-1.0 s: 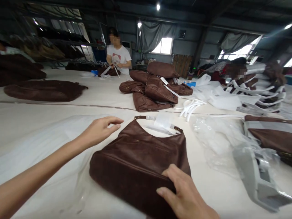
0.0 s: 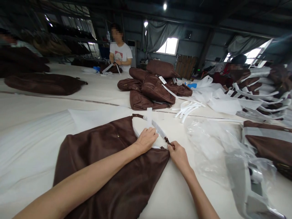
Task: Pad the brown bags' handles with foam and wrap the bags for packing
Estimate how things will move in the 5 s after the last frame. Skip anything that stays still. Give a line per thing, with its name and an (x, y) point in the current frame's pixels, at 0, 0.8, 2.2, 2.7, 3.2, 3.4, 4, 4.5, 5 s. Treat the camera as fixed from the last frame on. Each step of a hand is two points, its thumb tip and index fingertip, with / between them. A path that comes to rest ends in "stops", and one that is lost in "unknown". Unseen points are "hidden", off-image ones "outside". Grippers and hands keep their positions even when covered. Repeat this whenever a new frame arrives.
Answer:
brown leather shoulder bag: (109, 170) (110, 174) (119, 143) (113, 146) (109, 152) (98, 164) (95, 171) (98, 168) (97, 170)
small white foam sheet: hidden hidden hidden hidden (231, 157) (230, 174) (171, 157) (165, 156) (163, 154)
left hand: (153, 138)/(154, 139) (168, 137)/(166, 144) unknown
right hand: (170, 145)/(169, 147) (168, 149)/(165, 149) (152, 145)/(148, 142) (213, 152)/(215, 148) (220, 156)/(222, 154) (235, 180)/(241, 180) (160, 148)/(167, 149) (165, 143)/(160, 145) (162, 141)/(158, 144)

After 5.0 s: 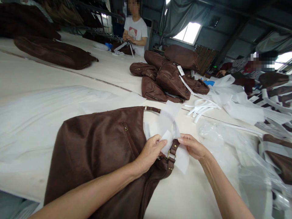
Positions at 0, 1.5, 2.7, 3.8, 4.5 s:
brown leather shoulder bag: (105, 158) (115, 144) (116, 144) (109, 147) (125, 140)
small white foam sheet: (178, 155) (173, 146) (171, 149) (168, 150) (173, 148)
left hand: (169, 140)/(164, 146) (176, 151)/(173, 145) (174, 146)/(176, 147) (172, 145)/(171, 148) (178, 153)/(173, 152)
right hand: (178, 140)/(171, 141) (190, 153)/(183, 153) (174, 146)/(171, 152) (169, 151)/(168, 154) (185, 160)/(181, 162)

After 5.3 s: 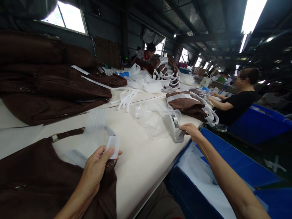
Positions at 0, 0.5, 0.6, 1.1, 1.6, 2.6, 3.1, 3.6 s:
brown leather shoulder bag: (46, 182) (57, 180) (55, 180) outside outside outside outside outside
small white foam sheet: (113, 147) (114, 147) (112, 147) (116, 149) (115, 151) (113, 155) (121, 157) (122, 153)
strip of clear tape: (179, 127) (186, 137) (184, 137) (173, 153) (114, 153) (114, 153) (120, 152) hidden
left hand: (118, 147)/(115, 150) (118, 147)/(115, 151) (117, 147)/(115, 151) (113, 149)/(115, 153) (113, 150)/(113, 156) (112, 148)/(115, 155) (115, 149)/(122, 147) (116, 149)/(114, 143)
right hand: (177, 125)/(180, 129) (187, 136)/(188, 140) (184, 138)/(186, 142) (174, 151)/(175, 154) (114, 153)/(122, 157) (114, 153)/(118, 159) (111, 154)/(114, 157) (122, 149)/(120, 157)

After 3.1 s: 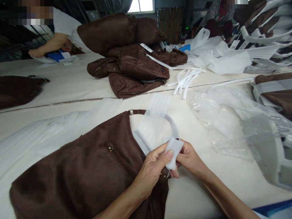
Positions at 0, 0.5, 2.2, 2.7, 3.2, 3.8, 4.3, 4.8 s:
brown leather shoulder bag: (91, 170) (89, 186) (86, 215) (109, 196) (116, 188) (120, 179) (126, 179) (127, 180)
small white foam sheet: (173, 152) (175, 148) hidden hidden hidden hidden (194, 150) (194, 150)
left hand: (171, 150)/(177, 145) (173, 150)/(168, 135) (104, 141)/(97, 134) (107, 131)/(110, 126) (139, 116)/(145, 112) (132, 138)/(126, 143) (144, 141)/(139, 143) (139, 149)/(134, 151)
right hand: (166, 153)/(168, 154) (178, 152)/(175, 159) unknown

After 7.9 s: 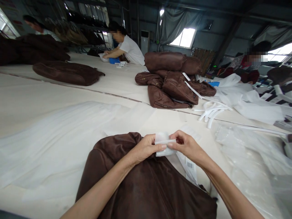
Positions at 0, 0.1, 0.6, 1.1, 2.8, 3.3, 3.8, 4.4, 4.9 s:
brown leather shoulder bag: (144, 186) (144, 186) (143, 189) (139, 184) hidden hidden (160, 181) (141, 184) (144, 185)
small white foam sheet: (164, 145) (166, 145) (165, 143) (167, 143) hidden hidden (172, 141) (172, 144) (172, 144)
left hand: (168, 145)/(168, 145) (169, 148)/(169, 144) (170, 149)/(170, 154) (169, 147)/(167, 143) unknown
right hand: (169, 142)/(172, 140) (171, 135)/(171, 135) (168, 129)/(169, 135) (170, 147)/(167, 143) outside outside outside outside outside

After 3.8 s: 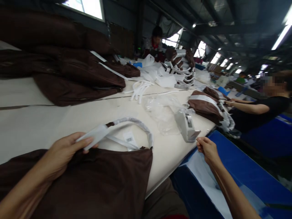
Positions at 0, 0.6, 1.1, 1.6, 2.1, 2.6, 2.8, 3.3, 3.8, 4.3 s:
brown leather shoulder bag: (91, 182) (52, 212) (58, 210) (64, 207) (70, 205) (66, 201) (70, 201) (71, 198) (70, 197) (66, 200)
small white foam sheet: (94, 136) (91, 139) (92, 139) (94, 140) (95, 140) (96, 141) (95, 140) (91, 141) (98, 143) (94, 139)
strip of clear tape: (197, 137) (195, 139) (200, 130) (189, 143) (95, 147) (96, 146) (97, 146) (94, 145) hidden hidden
left hand: (97, 137)/(93, 144) (90, 141)/(90, 147) unknown
right hand: (196, 138)/(199, 141) (195, 142)/(199, 143) (203, 132)/(204, 136) (189, 143)/(189, 149) (94, 146)/(101, 153) (95, 144)/(99, 155) (95, 147)/(99, 154) (89, 147)/(92, 149) (90, 142)/(94, 142) (100, 132)/(108, 138)

